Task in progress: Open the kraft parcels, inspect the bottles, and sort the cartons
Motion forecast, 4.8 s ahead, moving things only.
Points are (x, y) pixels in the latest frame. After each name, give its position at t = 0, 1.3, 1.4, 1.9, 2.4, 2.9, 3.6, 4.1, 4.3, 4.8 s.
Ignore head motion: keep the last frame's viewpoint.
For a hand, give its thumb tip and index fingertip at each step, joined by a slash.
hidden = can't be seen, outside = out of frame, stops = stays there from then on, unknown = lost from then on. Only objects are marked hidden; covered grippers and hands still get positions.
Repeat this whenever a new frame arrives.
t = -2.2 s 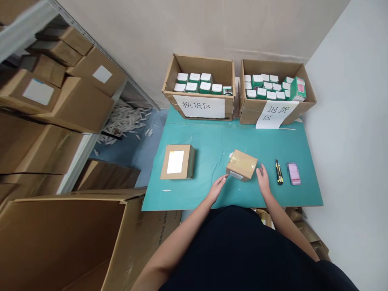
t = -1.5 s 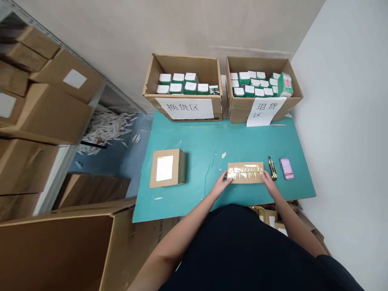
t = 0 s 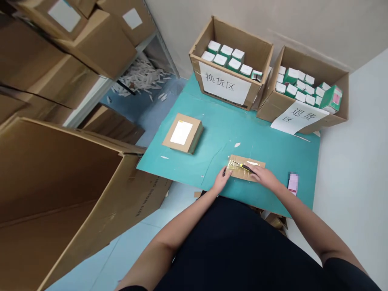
yellow and black utility knife: (246, 167) (243, 168) (244, 168) (266, 173) (276, 178) (289, 184) (268, 184) (268, 186) (268, 186) (266, 189)
left hand: (232, 170)/(229, 165) (231, 170)/(229, 165) (231, 170)/(229, 166) (230, 170)/(229, 166) (229, 170)/(226, 164) (235, 172)/(237, 160) (236, 179)/(247, 163) stops
right hand: (252, 174)/(245, 165) (251, 172)/(242, 168) (254, 172)/(243, 168) (275, 176)/(261, 173) (286, 183)/(270, 177) (294, 193)/(288, 181) (266, 190)/(268, 179) (266, 191)/(267, 180) (266, 192)/(266, 180) (264, 195)/(264, 184)

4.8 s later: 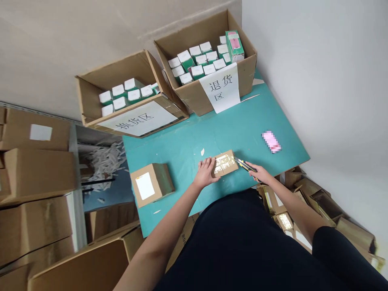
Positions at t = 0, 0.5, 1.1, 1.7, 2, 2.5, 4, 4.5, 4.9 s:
yellow and black utility knife: (246, 167) (246, 169) (254, 172) (227, 145) (232, 167) (221, 141) (245, 166) (244, 170) (245, 174)
left hand: (219, 178)/(216, 158) (220, 179)/(216, 159) (220, 179)/(216, 158) (209, 176)/(198, 170) (205, 161)/(202, 156) (219, 183)/(209, 168) (214, 178)/(214, 158) stops
right hand: (249, 173)/(245, 162) (250, 176)/(246, 165) (256, 178)/(254, 167) (230, 149)/(229, 146) (234, 166)/(234, 162) (222, 142)/(222, 139) (246, 171)/(242, 159) (246, 175)/(242, 164) (245, 179)/(243, 168)

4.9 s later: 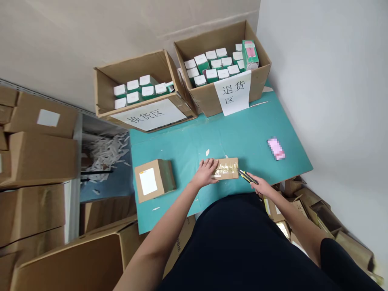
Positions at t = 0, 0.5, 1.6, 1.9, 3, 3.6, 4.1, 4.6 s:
oblong taped kraft parcel: (223, 169) (224, 168) (221, 167) (222, 161) (224, 168) stops
yellow and black utility knife: (249, 179) (254, 177) (253, 159) (253, 159) (251, 158) (217, 169) (212, 169) (213, 169)
left hand: (217, 181)/(218, 161) (219, 181)/(218, 161) (201, 158)/(208, 163) (206, 161)/(206, 159) (213, 178)/(209, 172) stops
right hand: (248, 183)/(246, 173) (254, 183)/(254, 173) (239, 153)/(234, 154) (233, 153)/(235, 147) (251, 162)/(254, 159) (228, 170)/(218, 167) (224, 167)/(214, 169) (227, 166)/(215, 169)

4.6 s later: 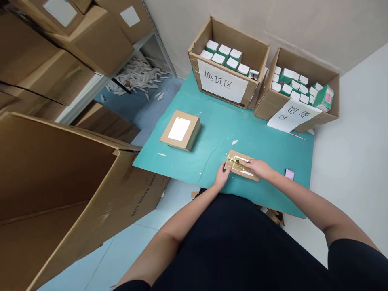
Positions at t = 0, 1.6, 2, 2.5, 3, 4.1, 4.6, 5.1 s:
yellow and black utility knife: (241, 161) (283, 178) (268, 179) (267, 181) (267, 183) (266, 191) (266, 181) (268, 186)
left hand: (230, 166)/(227, 161) (230, 166)/(223, 155) (236, 176)/(245, 159) stops
right hand: (250, 167)/(239, 161) (286, 185)/(282, 175) (267, 182)/(266, 175) (266, 187)/(264, 179) (264, 187)/(263, 179) (264, 197)/(262, 187) (265, 187)/(263, 178) (265, 193)/(264, 184)

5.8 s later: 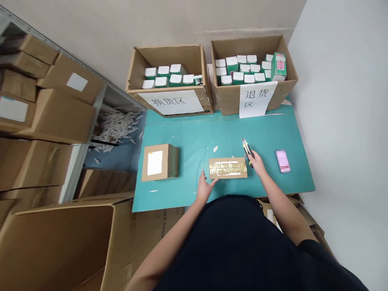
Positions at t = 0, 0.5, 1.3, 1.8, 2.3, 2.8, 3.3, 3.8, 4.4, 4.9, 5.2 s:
yellow and black utility knife: (248, 151) (246, 170) (250, 163) (255, 169) (257, 168) (257, 170) (257, 171) (257, 176) (258, 182) (268, 165) (266, 160)
left hand: (216, 178)/(205, 168) (226, 157)/(222, 151) (208, 170)/(206, 155) (221, 177)/(226, 156) (222, 175)/(225, 157) (222, 175)/(226, 157) (222, 175)/(226, 157) (222, 175)/(226, 157) (222, 175)/(227, 157) (224, 175)/(226, 156) (222, 174)/(226, 163)
right hand: (247, 154)/(246, 151) (248, 172)/(247, 169) (251, 167)/(250, 163) (255, 174)/(255, 166) (256, 175)/(255, 166) (258, 176)/(255, 167) (258, 179)/(256, 169) (257, 181)/(256, 171) (257, 189)/(255, 179) (265, 173)/(269, 167) (265, 165)/(268, 162)

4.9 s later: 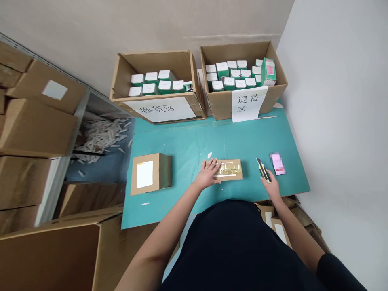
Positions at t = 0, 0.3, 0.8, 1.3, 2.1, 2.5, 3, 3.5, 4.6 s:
yellow and black utility knife: (263, 170) (261, 164) (255, 162) stops
left hand: (220, 182)/(221, 162) (218, 182)/(221, 169) (217, 180)/(221, 174) (218, 180)/(222, 174) (219, 180)/(220, 171) (220, 181)/(221, 179) (226, 182)/(223, 173) (225, 179)/(228, 179) (230, 180)/(230, 174)
right hand: (261, 178)/(265, 170) (261, 169)/(263, 165) (242, 165)/(239, 158) (229, 168)/(223, 162) (227, 156)/(223, 151) (225, 155)/(224, 151) (224, 157)/(219, 149) stops

